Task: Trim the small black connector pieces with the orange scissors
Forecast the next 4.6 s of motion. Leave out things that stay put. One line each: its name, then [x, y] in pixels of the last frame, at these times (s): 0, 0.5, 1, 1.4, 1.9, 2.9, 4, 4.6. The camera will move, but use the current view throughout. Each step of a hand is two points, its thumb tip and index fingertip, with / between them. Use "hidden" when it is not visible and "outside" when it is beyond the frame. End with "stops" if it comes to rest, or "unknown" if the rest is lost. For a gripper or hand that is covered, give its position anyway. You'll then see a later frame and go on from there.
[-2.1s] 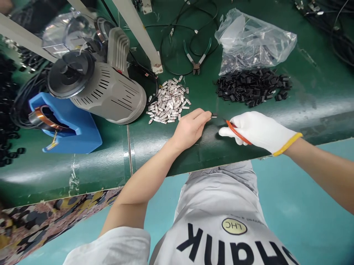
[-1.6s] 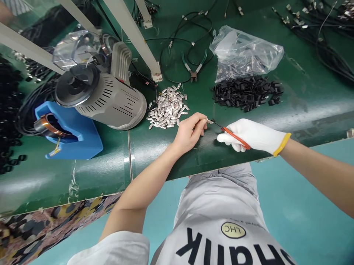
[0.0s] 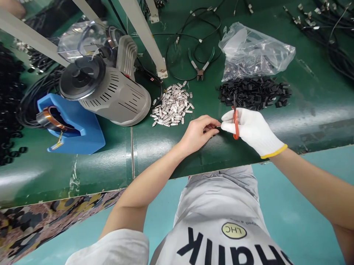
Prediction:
orange-handled scissors: [236, 118] [230, 125] [232, 122] [233, 120] [235, 119] [238, 116] [241, 115] [248, 119]
left hand: [219, 131]/[221, 127] [218, 130]/[215, 131] [213, 128]/[211, 131] [215, 127]/[211, 130] [216, 128]/[216, 131] [220, 132]/[220, 134] [220, 124]/[218, 124] [219, 120]/[220, 110]

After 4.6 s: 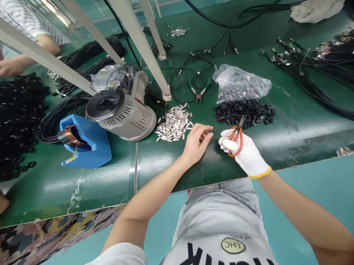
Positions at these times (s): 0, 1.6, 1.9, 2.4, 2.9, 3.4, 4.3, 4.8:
orange-handled scissors: [237, 135] [265, 130] [265, 130] [259, 138] [240, 143] [236, 141] [240, 139] [243, 137]
small black connector piece: hidden hidden hidden [233, 131] [225, 136] [224, 135] [224, 133] [222, 132]
left hand: [214, 136]/[215, 128] [253, 78]/[248, 75] [246, 76]/[247, 78] [235, 131]/[231, 129] [226, 135]/[222, 133] [223, 134]/[220, 133] [221, 135]/[222, 134] [219, 134]/[219, 133]
right hand: [222, 142]/[222, 134] [254, 130]/[252, 124] [255, 131]/[252, 125] [247, 141]/[245, 133] [234, 147]/[242, 143] [232, 145]/[242, 141] [243, 139]/[255, 140] [244, 139]/[255, 137]

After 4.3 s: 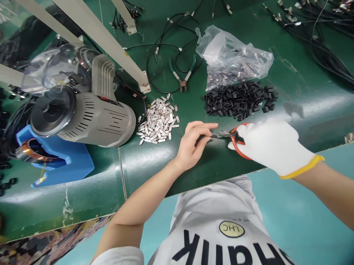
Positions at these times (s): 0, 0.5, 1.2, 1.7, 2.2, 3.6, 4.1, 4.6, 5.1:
orange-handled scissors: [235, 138] [238, 135] [228, 140] [228, 141] [228, 141] [228, 146] stops
small black connector piece: [213, 136] [211, 134] [214, 139] [213, 139] [214, 138] [216, 143] [218, 142] [219, 143] [219, 145]
left hand: [210, 138]/[212, 138] [208, 136]/[209, 134] [214, 138]/[211, 137] [214, 138]/[210, 137] [214, 138]/[211, 136] [217, 144]/[215, 144] [219, 145]/[218, 145] [221, 146]/[219, 148] [221, 147]/[216, 149]
right hand: [238, 139]/[252, 138] [239, 140]/[252, 134] [225, 149]/[240, 140] [225, 149]/[241, 141] [226, 149]/[240, 141] [223, 151]/[240, 147] [216, 155]/[236, 145] [218, 152]/[239, 148] [215, 155]/[239, 148]

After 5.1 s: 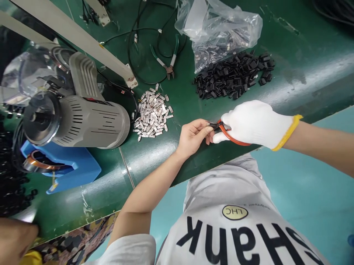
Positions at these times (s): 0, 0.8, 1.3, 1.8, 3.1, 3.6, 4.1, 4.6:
orange-handled scissors: [223, 128] [225, 131] [224, 129] [224, 129] [220, 129] [222, 118] [227, 111] [226, 110]
small black connector piece: [213, 126] [214, 126] [212, 124] [206, 122] [206, 123] [208, 128] [208, 121] [207, 122]
left hand: [215, 127]/[210, 131] [216, 127]/[213, 131] [212, 125]/[211, 129] [207, 123]/[206, 128] [206, 123]/[204, 128] [209, 127]/[206, 133] [206, 125]/[211, 119] [206, 125]/[207, 125]
right hand: [211, 137]/[235, 127] [212, 138]/[234, 135] [212, 138]/[233, 137] [209, 140]/[223, 143] [206, 137]/[228, 139] [210, 114]/[222, 134] [213, 114]/[215, 120] [210, 123]/[214, 115]

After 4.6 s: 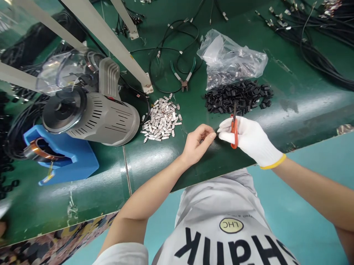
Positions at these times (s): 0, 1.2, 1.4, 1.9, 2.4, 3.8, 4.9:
orange-handled scissors: [235, 125] [227, 134] [228, 134] [225, 134] stops
left hand: [216, 135]/[216, 136] [212, 133]/[214, 136] [213, 134]/[214, 136] [212, 135]/[214, 136] [210, 132]/[211, 132] [210, 128]/[210, 129] [211, 128]/[210, 130]
right hand: [220, 135]/[222, 128] [223, 143]/[236, 131] [223, 143]/[236, 131] [220, 142]/[235, 132] [218, 140]/[233, 133] [215, 149]/[228, 132] [217, 142]/[231, 136]

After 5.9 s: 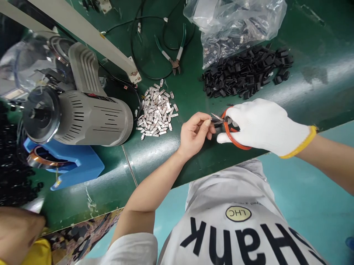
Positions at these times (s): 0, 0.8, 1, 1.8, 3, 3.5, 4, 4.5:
orange-handled scissors: [227, 123] [226, 124] [227, 125] [227, 126] hidden [225, 125] [228, 125] [242, 113]

